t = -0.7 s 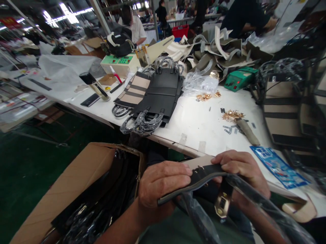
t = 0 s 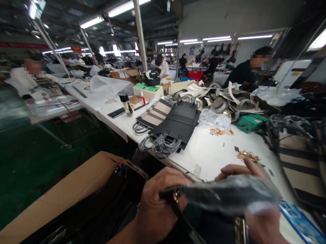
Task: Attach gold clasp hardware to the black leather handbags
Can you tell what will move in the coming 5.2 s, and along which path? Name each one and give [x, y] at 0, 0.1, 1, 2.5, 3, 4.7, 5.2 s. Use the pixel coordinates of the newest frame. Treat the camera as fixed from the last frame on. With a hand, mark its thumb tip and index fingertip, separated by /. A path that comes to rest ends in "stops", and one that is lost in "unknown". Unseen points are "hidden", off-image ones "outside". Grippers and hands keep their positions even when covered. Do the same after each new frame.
black leather handbag panel: [204, 210] [196, 185] [163, 141] [172, 123] [175, 122] stops
black leather handbag panel: hidden hidden hidden hidden [182, 121] [208, 180] [196, 165]
gold twist clasp: hidden hidden hidden hidden hidden [240, 154] [222, 159]
left hand: [190, 195]/[191, 186] [184, 180]/[181, 172] [134, 151]/[147, 141] [154, 153]/[155, 147] [171, 131]/[166, 124] [193, 172]/[190, 157] [208, 163]/[206, 156]
right hand: [220, 188]/[240, 159] [216, 180]/[234, 150] [176, 132]/[174, 128] [178, 115]/[182, 112] [190, 126]/[193, 124] [239, 154]/[238, 155] unknown

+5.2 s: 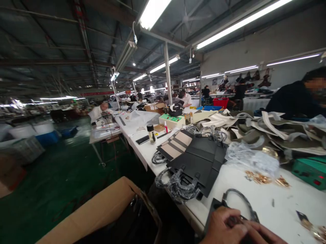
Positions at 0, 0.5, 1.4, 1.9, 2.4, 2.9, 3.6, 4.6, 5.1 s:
black leather handbag panel: [227, 229] [228, 243] outside [239, 243] [240, 243] outside outside outside outside
gold twist clasp: [275, 233] [238, 232] [241, 219] [237, 222] [240, 227] [242, 223] [246, 226] [244, 218] [258, 224]
left hand: [247, 233]/[242, 217] [243, 237]/[237, 208] [242, 225]/[244, 216] [241, 229]/[243, 220] [245, 231]/[243, 224] [245, 230]/[243, 222] [250, 231]/[244, 222] [244, 219]/[243, 214] [235, 223]/[227, 201]

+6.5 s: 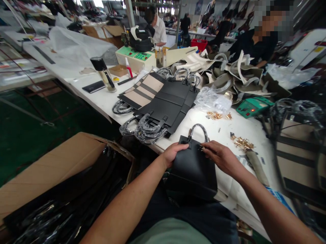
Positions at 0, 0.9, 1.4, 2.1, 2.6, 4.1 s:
right hand: [205, 150]/[199, 148] [202, 151]/[196, 147] [200, 151]/[197, 151] stops

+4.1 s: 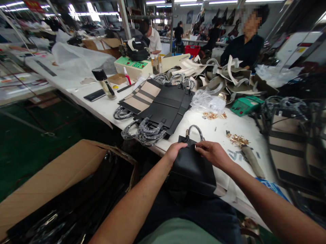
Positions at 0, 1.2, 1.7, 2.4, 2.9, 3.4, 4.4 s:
black leather handbag panel: [193, 167] [192, 165] [197, 167] [197, 160] [198, 159] [197, 160] [198, 164]
pile of small gold fittings: [213, 116] [213, 116] [213, 116] [208, 114] [207, 112] [206, 117] [204, 128]
left hand: [187, 145]/[190, 147] [188, 146]/[189, 145] [187, 145]/[187, 138] [187, 145]/[181, 149] stops
right hand: [197, 149]/[194, 147] [192, 147]/[192, 150] [211, 130]/[209, 130] [209, 111]/[218, 111] [203, 115]/[208, 112] [198, 112]/[199, 111] [203, 122]/[201, 123]

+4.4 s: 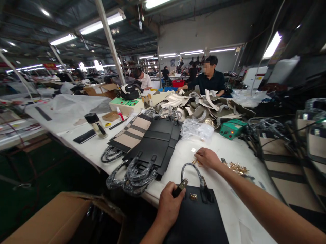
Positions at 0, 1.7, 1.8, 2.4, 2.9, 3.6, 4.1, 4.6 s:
black leather handbag panel: [199, 217] [196, 226] [195, 233] [196, 216] [192, 220] [195, 221] [186, 223] [184, 224]
gold twist clasp: [193, 197] [193, 203] [190, 202] [193, 189] [189, 189] [196, 190] hidden hidden
small gold strap loop: hidden hidden hidden hidden [189, 182] [193, 185] [182, 192] [180, 190]
left hand: [182, 189]/[176, 196] [186, 196]/[180, 199] [181, 190]/[180, 195] [179, 176]/[180, 180] [173, 175]/[177, 182] [175, 181]/[179, 186] [173, 183]/[177, 187] [173, 184]/[177, 183]
right hand: [196, 153]/[195, 154] [204, 156]/[203, 158] [208, 158]/[206, 158] [200, 155]/[199, 156] [190, 185]/[190, 180] [192, 186]/[194, 184] [182, 190]/[184, 184] [180, 189]/[183, 187]

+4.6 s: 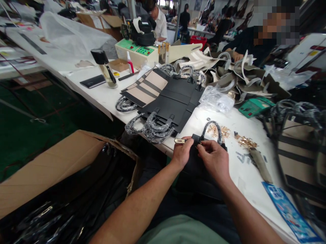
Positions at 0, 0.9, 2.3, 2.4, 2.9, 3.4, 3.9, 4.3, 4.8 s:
black leather handbag panel: [198, 168] [200, 171] [203, 176] [203, 176] [204, 173] [205, 174] [205, 174] [205, 177] [202, 166]
small gold strap loop: [197, 146] [197, 146] hidden hidden [201, 145] [200, 146] [200, 146] [201, 144] [189, 145]
left hand: [191, 140]/[194, 140] [192, 141]/[196, 142] [193, 145]/[197, 144] [193, 145]/[198, 145] [198, 144]/[199, 147] [196, 143]/[199, 146] [196, 141]/[198, 141] [198, 141]/[200, 141] [188, 140]/[186, 140]
right hand: [199, 144]/[200, 144] [198, 144]/[198, 143] [198, 146]/[197, 149] [198, 146]/[197, 148] [203, 148]/[201, 146] [201, 148]/[197, 148] [202, 146]/[201, 139] [202, 147]/[201, 139] [219, 134]/[215, 131]

